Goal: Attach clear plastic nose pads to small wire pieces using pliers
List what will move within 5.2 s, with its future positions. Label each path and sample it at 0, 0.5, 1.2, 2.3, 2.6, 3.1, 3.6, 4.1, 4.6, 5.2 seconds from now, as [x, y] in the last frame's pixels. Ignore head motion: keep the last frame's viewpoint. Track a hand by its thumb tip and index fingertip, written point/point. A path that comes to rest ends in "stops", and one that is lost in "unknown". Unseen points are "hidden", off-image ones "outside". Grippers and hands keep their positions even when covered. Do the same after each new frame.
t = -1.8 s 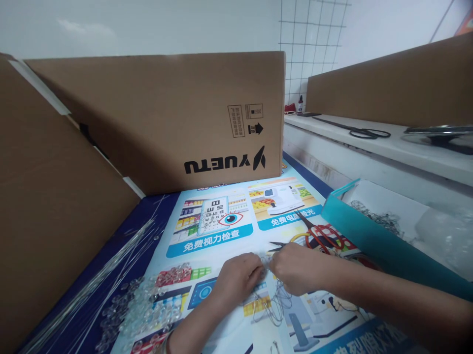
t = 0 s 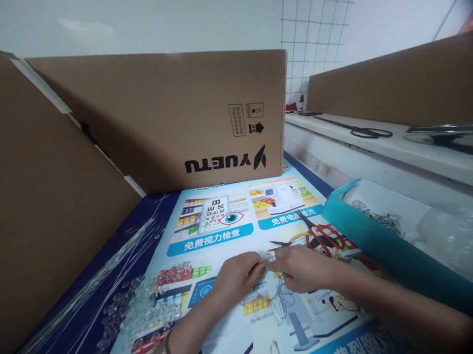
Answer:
right hand: [287, 276]/[270, 271] [288, 276]/[270, 276] [285, 275]/[269, 274] [283, 272]/[268, 276] [285, 273]/[267, 274] [283, 271]/[272, 276] [284, 273]/[274, 279] [276, 279]/[274, 277] [276, 277]/[274, 281] [283, 282]/[284, 279]

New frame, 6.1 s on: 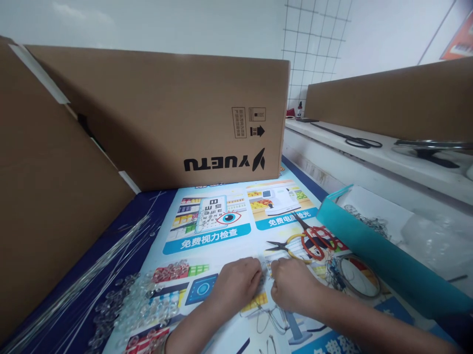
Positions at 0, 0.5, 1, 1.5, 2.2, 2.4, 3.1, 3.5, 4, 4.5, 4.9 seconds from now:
yellow-handled pliers: [286, 245] [286, 245] [286, 245] [286, 245] [285, 245] [284, 244] [289, 261] [290, 266] [284, 268] stops
right hand: [279, 284]/[277, 278] [276, 285]/[275, 279] [278, 281]/[275, 278] [284, 269]/[284, 266] [297, 259]/[290, 247] [294, 258]/[289, 245] [294, 263]/[295, 264] [295, 269]/[296, 268] [291, 271]/[291, 273] stops

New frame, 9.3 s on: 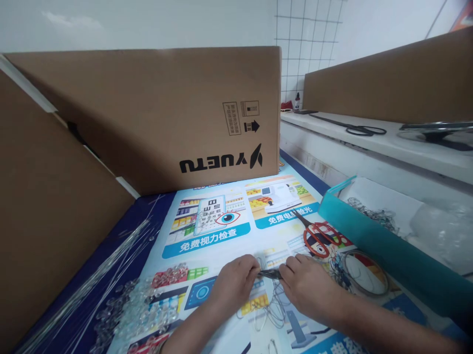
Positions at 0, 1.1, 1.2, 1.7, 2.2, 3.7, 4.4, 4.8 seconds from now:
yellow-handled pliers: [279, 274] [280, 274] [280, 274] [280, 272] [280, 271] [284, 268] [288, 265] [288, 264]
right hand: [284, 280]/[286, 279] [285, 278]/[286, 280] [285, 278]/[286, 280] [284, 277]/[285, 277] [284, 276]/[287, 275] [287, 271]/[289, 269] [298, 270]/[295, 270] [301, 271]/[296, 270]

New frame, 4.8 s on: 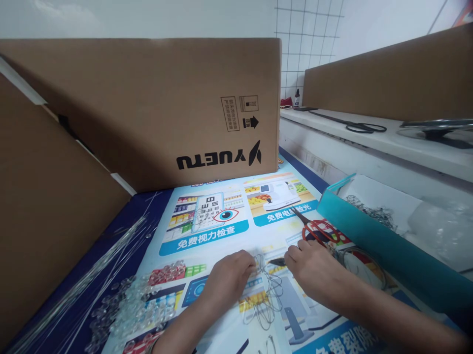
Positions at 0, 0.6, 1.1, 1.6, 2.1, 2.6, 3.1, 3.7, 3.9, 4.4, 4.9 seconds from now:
left hand: [252, 265]/[254, 271] [251, 266]/[253, 270] [254, 267]/[259, 269] [254, 266]/[258, 271] [255, 268]/[259, 272] [255, 267]/[258, 270] [254, 265]/[264, 263] [258, 265]/[262, 268] stops
right hand: [300, 268]/[294, 268] [299, 267]/[292, 264] [299, 266]/[292, 263] [300, 267]/[293, 264] [298, 264]/[293, 260] [298, 262]/[292, 259] [299, 263]/[293, 259] [296, 261]/[291, 256] [296, 261]/[291, 257] [300, 262]/[295, 259] [293, 261]/[289, 262]

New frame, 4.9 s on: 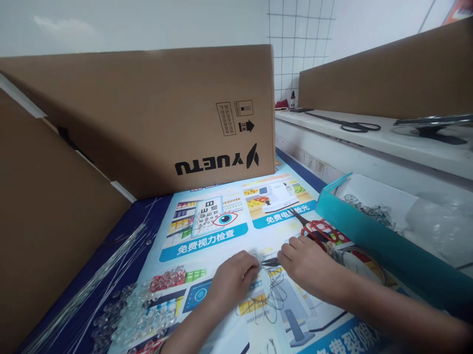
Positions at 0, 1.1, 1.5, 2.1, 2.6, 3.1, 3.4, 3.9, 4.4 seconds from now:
yellow-handled pliers: [281, 262] [273, 262] [274, 262] [275, 264] [284, 252] [283, 247] stops
left hand: [253, 268]/[259, 271] [253, 269]/[259, 270] [252, 269]/[259, 271] [253, 270]/[260, 271] [254, 272]/[260, 265] [250, 267]/[255, 265] stops
right hand: [292, 262]/[288, 263] [282, 268]/[283, 268] [283, 270]/[284, 268] [284, 266]/[283, 268] [291, 254]/[290, 254] [283, 252]/[282, 249] [283, 253]/[281, 248] [283, 253]/[281, 247] [280, 257]/[277, 246]

